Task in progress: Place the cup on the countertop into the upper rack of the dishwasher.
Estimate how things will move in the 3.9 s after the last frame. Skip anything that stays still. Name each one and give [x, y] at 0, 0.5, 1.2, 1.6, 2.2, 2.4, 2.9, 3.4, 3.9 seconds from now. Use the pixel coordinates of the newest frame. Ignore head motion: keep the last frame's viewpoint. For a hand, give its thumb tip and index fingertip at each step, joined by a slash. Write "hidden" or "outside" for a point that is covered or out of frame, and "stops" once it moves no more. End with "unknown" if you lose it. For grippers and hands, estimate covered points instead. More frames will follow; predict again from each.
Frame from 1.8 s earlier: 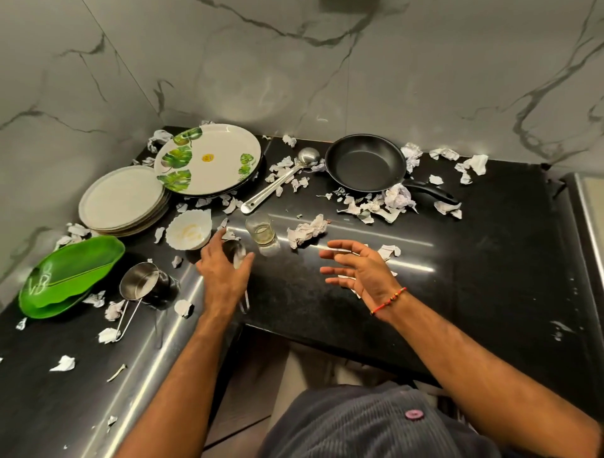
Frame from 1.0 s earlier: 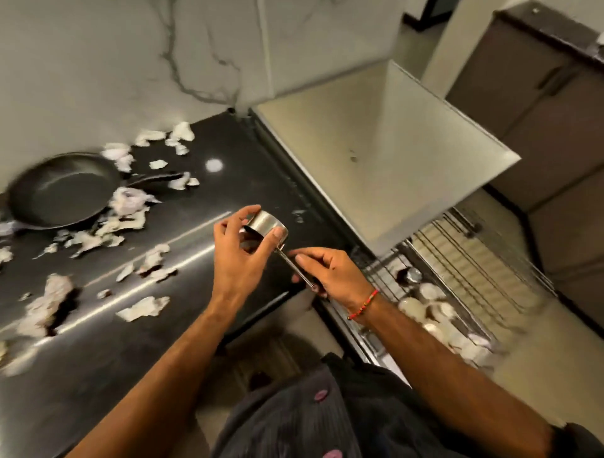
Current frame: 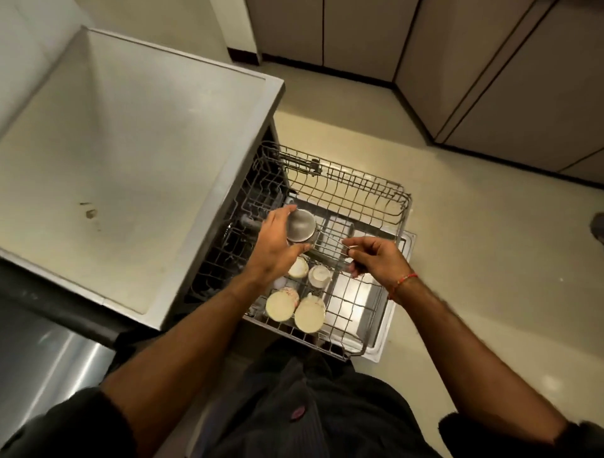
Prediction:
small steel measuring cup: [300, 226] [331, 207] [334, 215] stops
left hand: [310, 250]/[296, 210] [321, 221]/[309, 197] [311, 229]/[306, 215] [275, 256]/[266, 236] outside outside outside outside outside
right hand: [352, 254]/[344, 247] [364, 231]/[359, 226] [365, 231]/[363, 222] [290, 240]/[282, 238] outside outside outside outside outside

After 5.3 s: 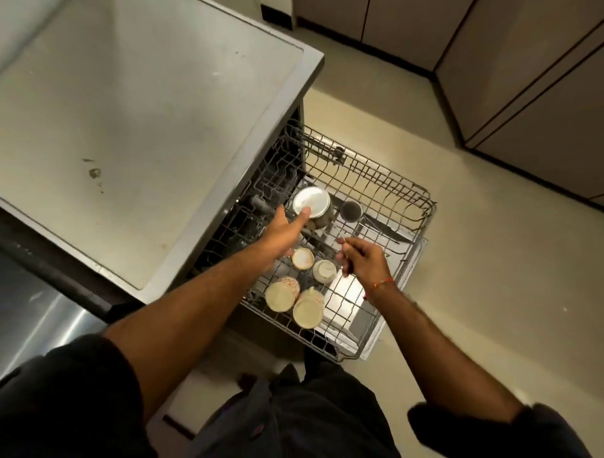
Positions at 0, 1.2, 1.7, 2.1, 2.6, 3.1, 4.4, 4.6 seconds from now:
large steel cup with wire handle: [312, 206] [309, 187] stops
small clear drinking glass: outside outside outside outside outside outside [108, 393] [212, 346]
left hand: [308, 206]/[286, 203] [284, 228]/[272, 208] [83, 344]/[57, 325] outside outside outside [68, 388]/[125, 406] [189, 331]/[221, 351]
right hand: [346, 245]/[339, 241] [324, 221]/[318, 214] [112, 324]/[97, 326] outside outside outside [74, 444]/[91, 393] [196, 378]/[213, 336]

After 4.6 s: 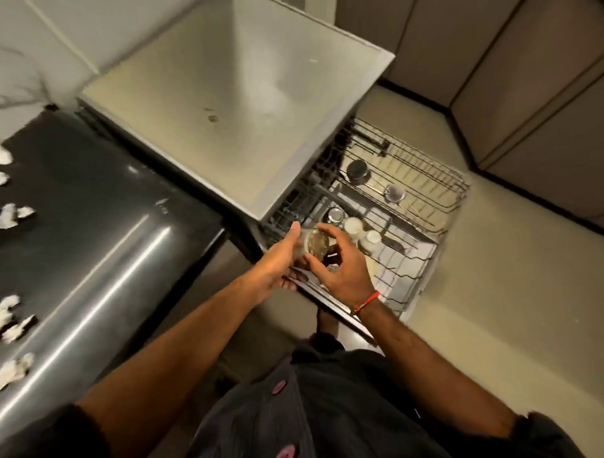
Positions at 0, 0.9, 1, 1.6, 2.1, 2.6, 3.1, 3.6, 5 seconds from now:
small clear drinking glass: [313, 245] [334, 198] [325, 195] [320, 197] [313, 204] stops
white scalloped bowl: outside outside outside outside outside outside outside outside [119, 239]
left hand: [304, 222]/[320, 250] [320, 205]/[314, 196] [318, 204]/[313, 195] [309, 218]/[310, 211] [292, 215]/[295, 208] [112, 280]/[97, 265] outside outside [100, 243]/[121, 236]
right hand: [312, 255]/[324, 225] [332, 207]/[338, 190] [323, 206]/[327, 187] [316, 212]/[315, 193] [313, 207]/[306, 203] [130, 262]/[107, 255] outside outside [129, 237]/[151, 209]

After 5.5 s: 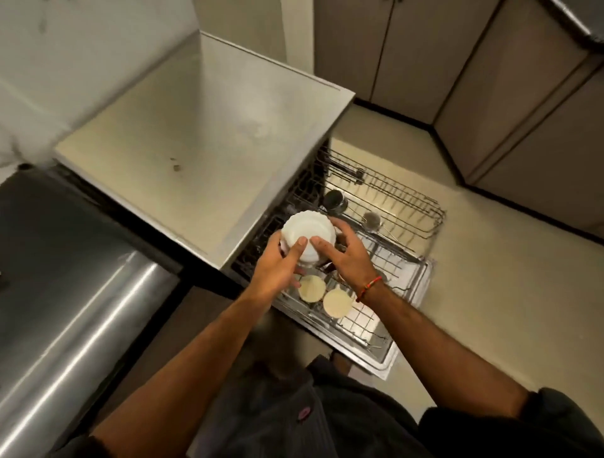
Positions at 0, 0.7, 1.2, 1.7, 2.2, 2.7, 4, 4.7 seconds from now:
white scalloped bowl: [309, 235] [363, 201] [367, 200] [367, 194] [363, 205] stops
left hand: [305, 236]/[295, 231] [363, 193]/[349, 194] [364, 195]/[356, 200] [352, 201]/[354, 193] [321, 230]/[323, 220] [187, 304]/[182, 284] outside outside
right hand: [312, 237]/[326, 219] [370, 196]/[378, 203] [375, 195]/[376, 205] [377, 210]/[380, 202] [346, 224]/[336, 217] [204, 282]/[187, 281] outside outside

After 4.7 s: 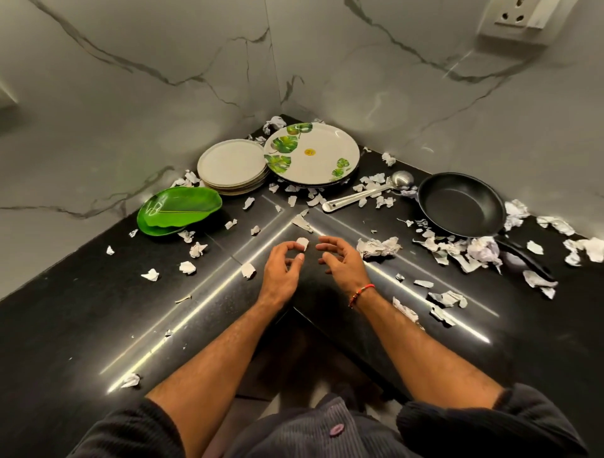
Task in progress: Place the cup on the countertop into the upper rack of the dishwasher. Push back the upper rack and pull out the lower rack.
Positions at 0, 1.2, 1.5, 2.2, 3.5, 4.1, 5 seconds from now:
left hand: [302, 256]/[302, 248] outside outside outside outside outside outside
right hand: [327, 256]/[320, 241] outside outside outside outside outside outside

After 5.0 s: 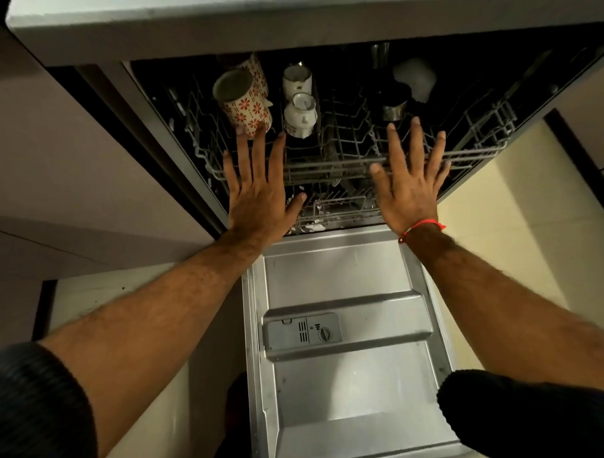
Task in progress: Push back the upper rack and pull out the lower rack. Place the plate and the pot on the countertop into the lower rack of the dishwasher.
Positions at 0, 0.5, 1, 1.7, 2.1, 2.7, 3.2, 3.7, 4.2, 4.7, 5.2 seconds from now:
lower dishwasher wire rack: [335, 208] [335, 208] [324, 201] [338, 261] [349, 298] [352, 319] [349, 308] [349, 308] [349, 308] hidden hidden
left hand: [305, 196]/[275, 142] [280, 215]/[258, 234] [281, 210]/[280, 216] [287, 319]/[292, 321] [293, 377]/[300, 378] [299, 429]/[306, 438] outside unknown
right hand: [373, 169]/[397, 134] [347, 208]/[384, 219] [333, 196]/[339, 201] [361, 311]/[359, 307] [373, 375]/[370, 364] [380, 430]/[378, 417] outside unknown

